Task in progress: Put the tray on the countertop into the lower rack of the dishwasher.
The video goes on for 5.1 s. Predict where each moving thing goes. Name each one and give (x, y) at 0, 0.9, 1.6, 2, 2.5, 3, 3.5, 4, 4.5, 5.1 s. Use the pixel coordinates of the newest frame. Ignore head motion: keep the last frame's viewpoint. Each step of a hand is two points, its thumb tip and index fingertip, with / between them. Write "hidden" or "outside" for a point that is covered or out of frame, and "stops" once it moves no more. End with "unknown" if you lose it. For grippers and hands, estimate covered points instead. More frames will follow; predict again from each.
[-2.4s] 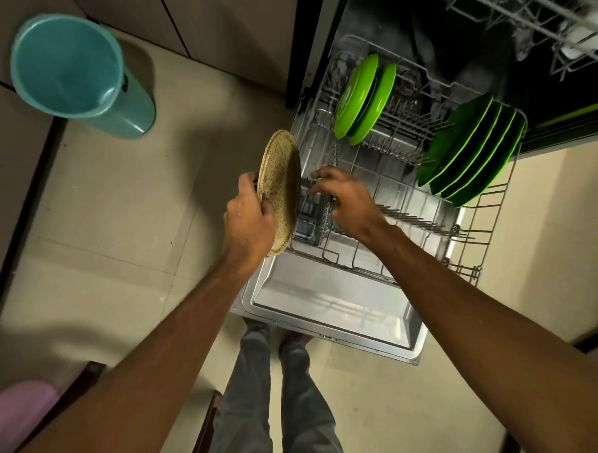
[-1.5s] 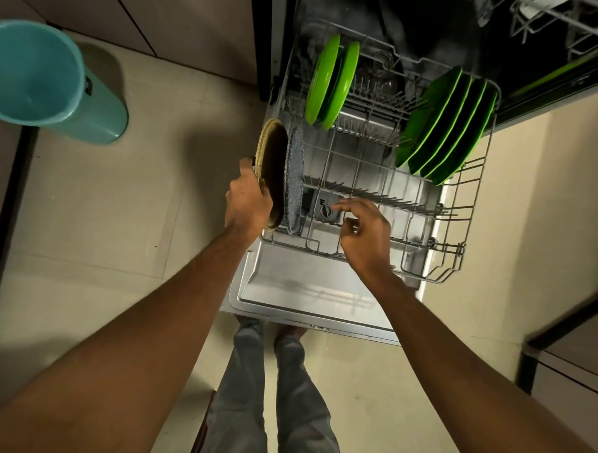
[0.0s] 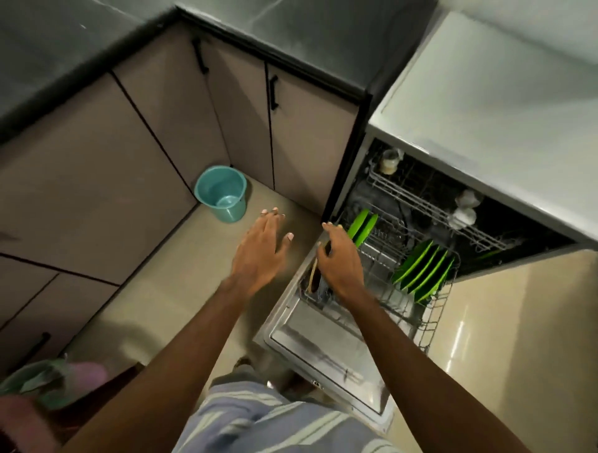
grey speckled round tray: hidden outside outside outside outside outside (45, 70) (170, 137) (280, 227) (325, 256)
left hand: (291, 234)/(281, 214) outside outside outside outside outside outside (100, 109)/(94, 106) (250, 213)/(242, 211) (319, 244)/(315, 241)
right hand: (321, 244)/(325, 222) (56, 71)/(51, 44) outside outside outside outside (90, 101)/(88, 81) (196, 177)/(197, 161) (304, 262)/(305, 251) (368, 299)/(368, 289)

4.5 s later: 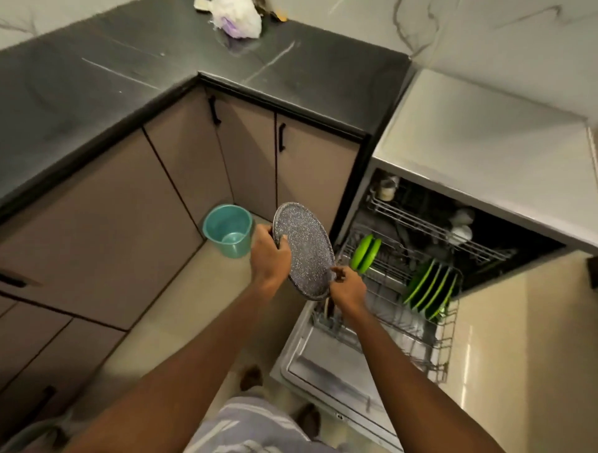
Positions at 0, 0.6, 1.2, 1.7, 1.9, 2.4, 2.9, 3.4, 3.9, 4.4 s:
grey speckled round tray: (304, 250) (343, 276) (349, 294) (349, 298) (348, 298) (351, 295) (346, 298) stops
lower dishwasher wire rack: (394, 301) (394, 301) (394, 301) (394, 301) (394, 301) (394, 301) (394, 301) (389, 291) (396, 260) (402, 241)
left hand: (284, 236)/(276, 234) (340, 263)/(336, 261) (347, 288)/(346, 282) (353, 295)/(351, 287) (352, 295)/(347, 288) (357, 307)/(349, 296) (349, 328)/(347, 333) (345, 317)/(346, 331) (359, 285)/(368, 295) (370, 252)/(379, 261)
right hand: (331, 280)/(330, 270) (391, 313)/(389, 304) (380, 332)/(380, 324) (382, 334)/(381, 326) (383, 334)/(382, 326) (391, 345)/(390, 338) (404, 365)/(403, 366) (394, 361)/(393, 357) (400, 320)/(403, 319) (414, 288)/(414, 284)

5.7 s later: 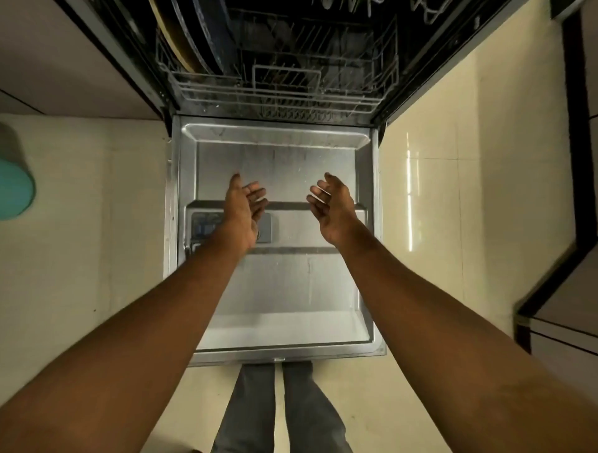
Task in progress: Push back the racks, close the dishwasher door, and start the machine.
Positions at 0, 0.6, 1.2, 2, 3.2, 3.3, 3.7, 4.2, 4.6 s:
steel dishwasher door: (278, 238) (278, 238) (278, 238) (269, 261) (306, 61) (305, 39) (310, 14) (303, 25) (297, 27)
left hand: (242, 175)/(267, 185) (245, 306)/(268, 311) (222, 373)/(251, 380) (202, 394)/(243, 368) unknown
right hand: (322, 176)/(311, 183) (317, 299)/(306, 301) (306, 381)/(302, 381) (306, 391)/(305, 380) (566, 63)/(482, 117) outside/(512, 5) unknown

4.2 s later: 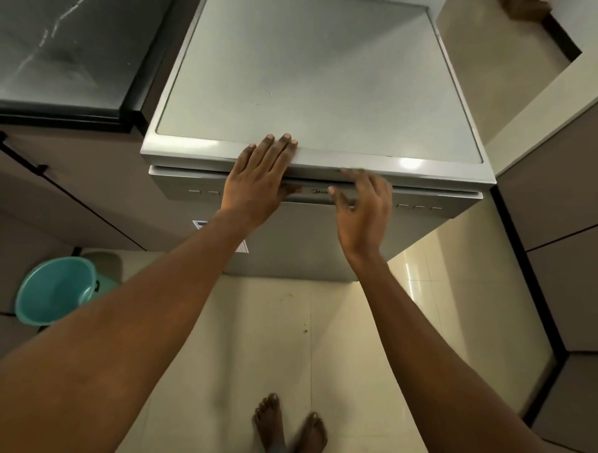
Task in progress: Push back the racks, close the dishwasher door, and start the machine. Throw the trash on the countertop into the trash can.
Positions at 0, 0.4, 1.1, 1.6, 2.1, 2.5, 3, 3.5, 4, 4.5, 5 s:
steel dishwasher door: (308, 229) (306, 227) (304, 229) (333, 222) stops
left hand: (295, 184)/(289, 141) (294, 182)/(286, 141) (276, 209)/(269, 165) (186, 264)/(179, 223) (133, 261)/(129, 224) (152, 238)/(148, 207) (156, 234)/(148, 198) (147, 234)/(137, 195) (111, 240)/(97, 197) outside outside
right hand: (333, 188)/(347, 169) (336, 189)/(333, 151) (328, 187)/(332, 154) (272, 235)/(277, 207) (197, 242)/(206, 210) (176, 227)/(190, 191) (186, 230)/(200, 188) (193, 217)/(200, 198) (165, 213)/(180, 188) (16, 174)/(52, 131) outside

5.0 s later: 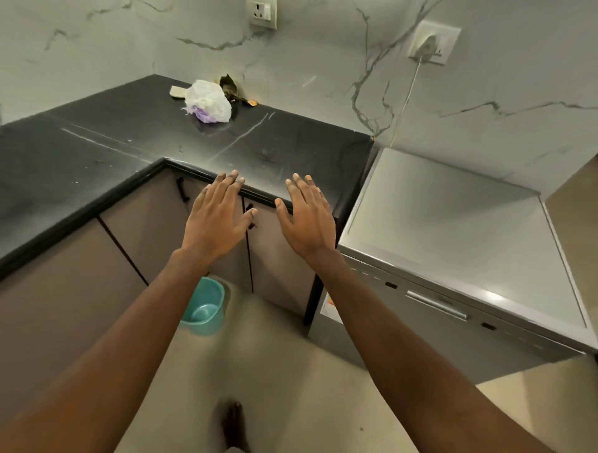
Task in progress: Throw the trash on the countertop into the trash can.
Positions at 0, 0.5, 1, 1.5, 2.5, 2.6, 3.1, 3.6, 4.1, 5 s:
white and purple plastic bag: (207, 102) (207, 102) (207, 102) (207, 102) (213, 107) (211, 105) (198, 102) (182, 139) (154, 200) (193, 290)
small orange scrap: (250, 103) (250, 103) (250, 103) (250, 103) (244, 99) (242, 97) (226, 97) (205, 118) (169, 166) (204, 287)
left hand: (253, 210)/(238, 177) (202, 138)/(191, 111) (203, 109)/(194, 89) (204, 86)/(196, 75) (208, 101)/(205, 100) (206, 99)/(202, 97) (189, 91)/(186, 88) (182, 119)/(173, 122) (152, 189)/(144, 190) (194, 292)/(190, 291)
right hand: (282, 200)/(291, 181) (235, 140)/(246, 121) (232, 107)/(241, 95) (233, 84)/(238, 73) (243, 100)/(240, 100) (243, 99)/(239, 96) (232, 102)/(222, 95) (209, 123)/(200, 117) (171, 168)/(161, 155) (205, 284)/(202, 285)

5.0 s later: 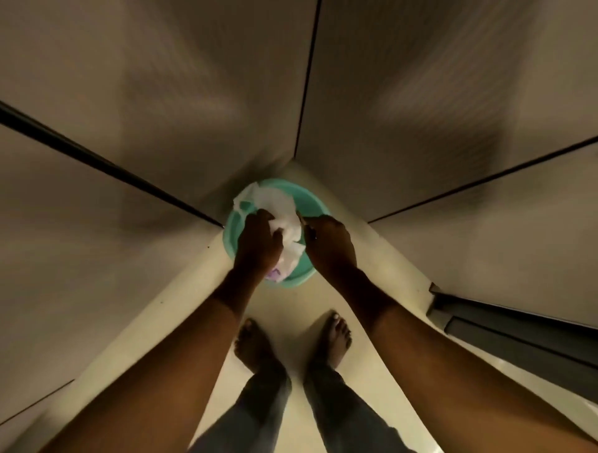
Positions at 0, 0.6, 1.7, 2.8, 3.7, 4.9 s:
right hand: (310, 225)/(300, 221) (307, 236)/(300, 226) unknown

